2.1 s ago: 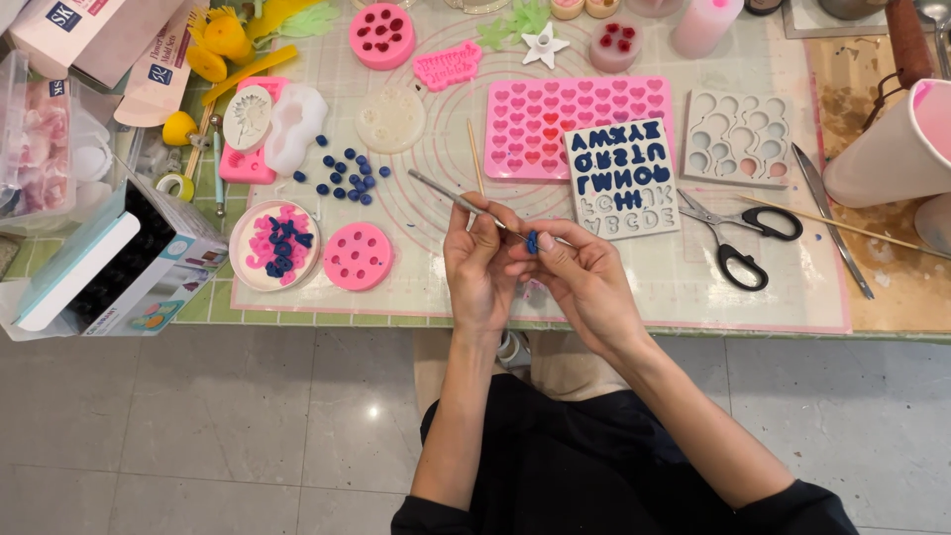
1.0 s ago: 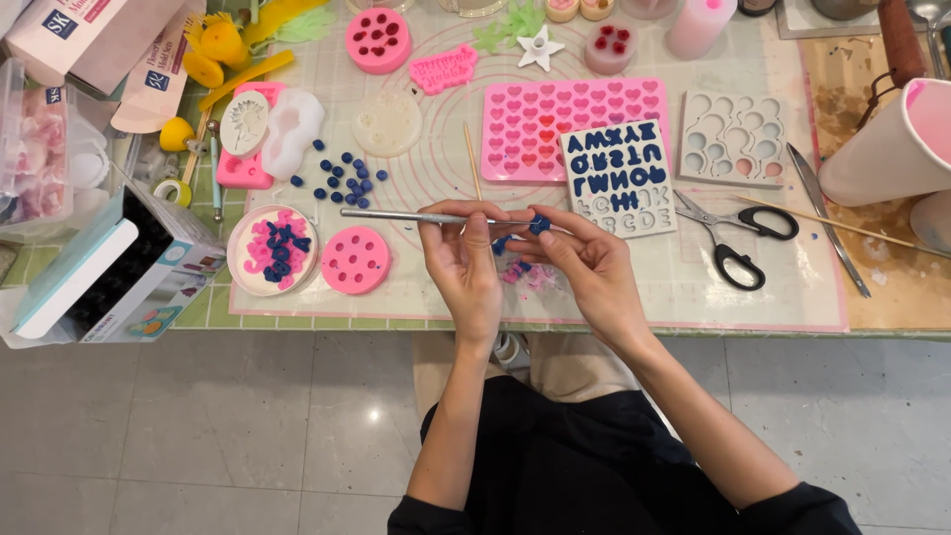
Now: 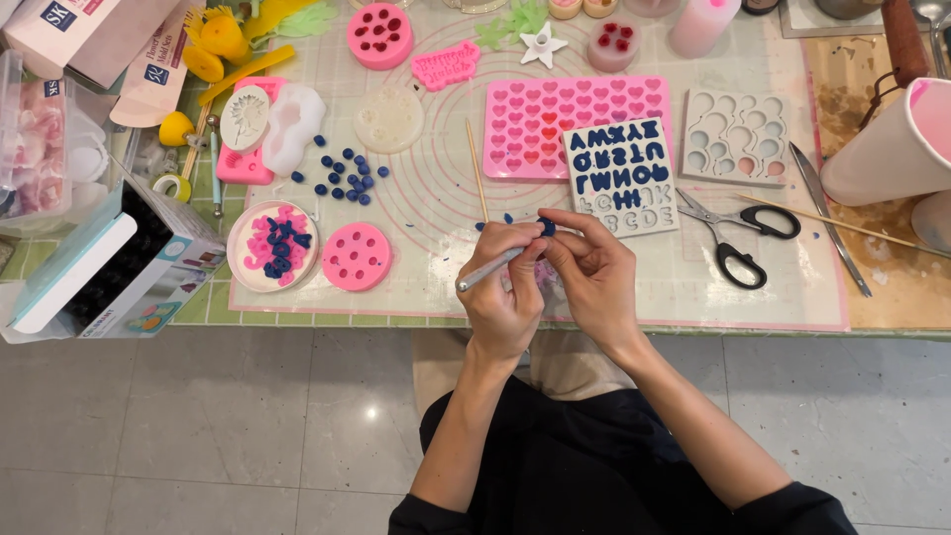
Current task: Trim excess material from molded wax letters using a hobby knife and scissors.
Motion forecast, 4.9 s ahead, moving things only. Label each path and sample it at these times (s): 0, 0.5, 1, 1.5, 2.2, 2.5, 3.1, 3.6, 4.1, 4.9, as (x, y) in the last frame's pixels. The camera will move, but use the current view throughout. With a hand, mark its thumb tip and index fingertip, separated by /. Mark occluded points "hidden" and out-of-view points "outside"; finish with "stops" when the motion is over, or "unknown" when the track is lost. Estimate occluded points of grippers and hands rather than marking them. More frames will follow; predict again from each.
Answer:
left hand: (539, 233)/(530, 234) (544, 233)/(527, 234) (534, 226)/(517, 237) (537, 233)/(521, 240) (539, 235)/(522, 243) (540, 233)/(523, 240) (545, 235)/(527, 239) (539, 234)/(521, 234) (544, 233)/(529, 231) (526, 237)/(505, 236)

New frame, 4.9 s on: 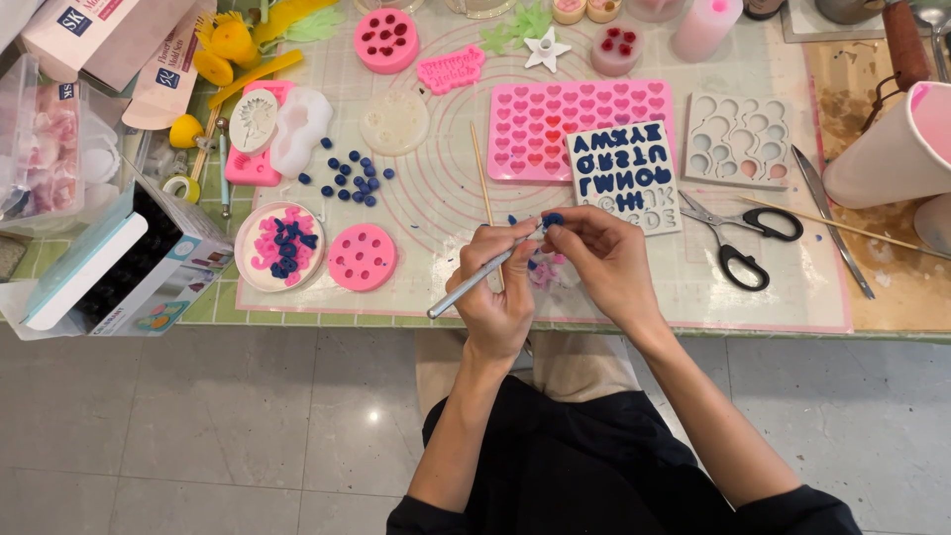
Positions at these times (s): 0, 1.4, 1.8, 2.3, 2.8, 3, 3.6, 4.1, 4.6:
silver hobby knife: (486, 272) (511, 259) (521, 259) (513, 256) (510, 249) (513, 250) (490, 255) (431, 185) (433, 211)
left hand: (530, 239)/(509, 238) (543, 231)/(529, 227) (548, 233)/(533, 232) (544, 231)/(533, 234) (540, 227)/(534, 230) (543, 227)/(534, 230) (535, 222)/(522, 232) (447, 206)/(433, 210) (503, 227)/(496, 221)

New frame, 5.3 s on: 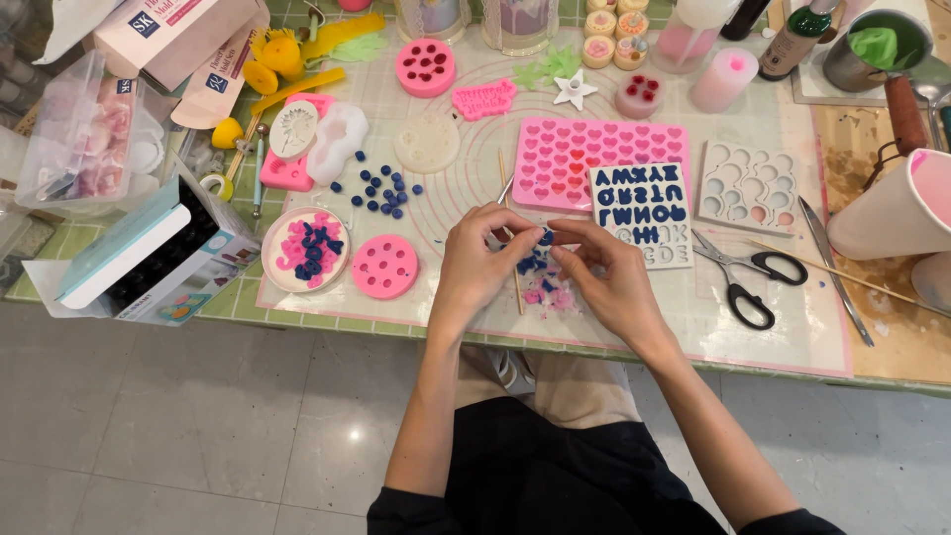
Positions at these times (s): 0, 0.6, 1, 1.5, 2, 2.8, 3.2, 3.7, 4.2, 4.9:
silver hobby knife: (498, 199) (498, 199) (498, 199) (482, 198) (521, 244) (561, 261) (540, 257) (489, 228) (471, 233) (471, 233)
round dark blue wax letter: (545, 236) (563, 229) (565, 227) (574, 230) (571, 228) (570, 227) (569, 228) (563, 234) (549, 236) (544, 242)
left hand: (538, 236)/(530, 231) (556, 237)/(552, 229) (529, 223)/(526, 219) (471, 231)/(462, 228) (537, 244)/(521, 227) (571, 262)/(569, 238) (564, 250)/(555, 231) (485, 240)/(479, 232) (538, 237)/(539, 238) (534, 242)/(536, 243)
right hand: (557, 256)/(553, 230) (583, 236)/(569, 220) (578, 239)/(565, 233) (585, 236)/(578, 238) (581, 236)/(576, 237) (580, 237)/(575, 238) (579, 238)/(572, 237) (577, 242)/(567, 243) (568, 244)/(554, 242) (557, 253)/(549, 242)

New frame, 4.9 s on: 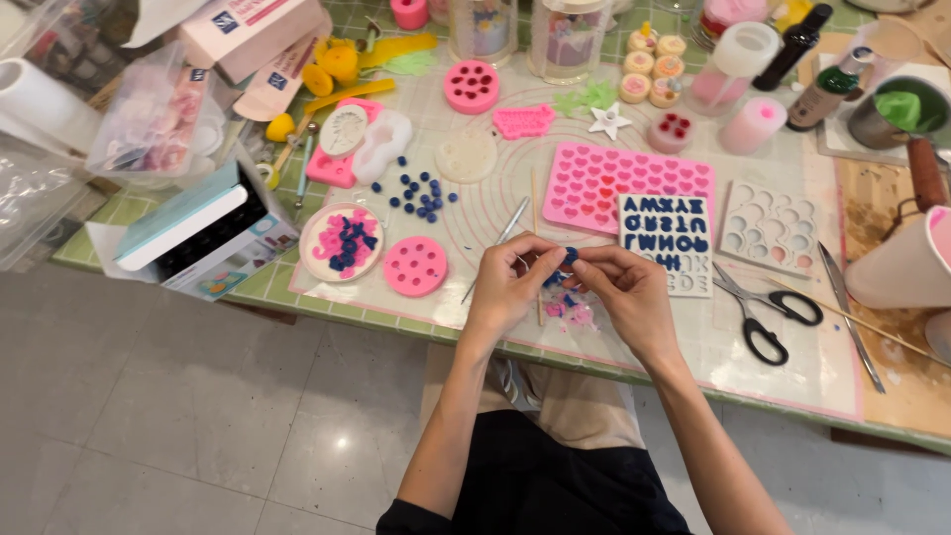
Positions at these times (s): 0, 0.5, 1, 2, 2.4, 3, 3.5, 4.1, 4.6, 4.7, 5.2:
round dark blue wax letter: (569, 256) (441, 257) (332, 258) hidden hidden hidden hidden hidden hidden hidden hidden
dark blue wax letter H: (667, 260) (667, 260) (667, 260) (667, 260) (669, 253) (685, 249) (678, 242) (608, 248) (592, 249) (586, 247) (535, 226)
white silicone alphabet mold: (666, 244) (666, 244) (666, 244) (678, 229) (672, 223) (681, 229) stops
black-handled scissors: (758, 312) (758, 312) (758, 312) (758, 312) (758, 312) (758, 312) (758, 312) (758, 312) (758, 312) (744, 306) (789, 328)
left hand: (560, 254)/(562, 255) (398, 246)/(399, 240) (326, 256)/(317, 255) (654, 249)/(645, 214) (662, 245)/(640, 203) (668, 247)/(644, 203) (651, 221)/(651, 209) (513, 245)/(503, 238) (589, 252)/(591, 250) (583, 250)/(587, 248) (534, 229)/(540, 227)
right hand: (581, 267)/(573, 257) (578, 264)/(572, 249) (565, 275)/(560, 252) (687, 263)/(695, 234) (681, 264)/(691, 235) (697, 253)/(702, 239) (713, 243)/(688, 242) (631, 254)/(622, 244) (720, 294)/(732, 272) (752, 315)/(772, 284) (812, 343)/(828, 332)

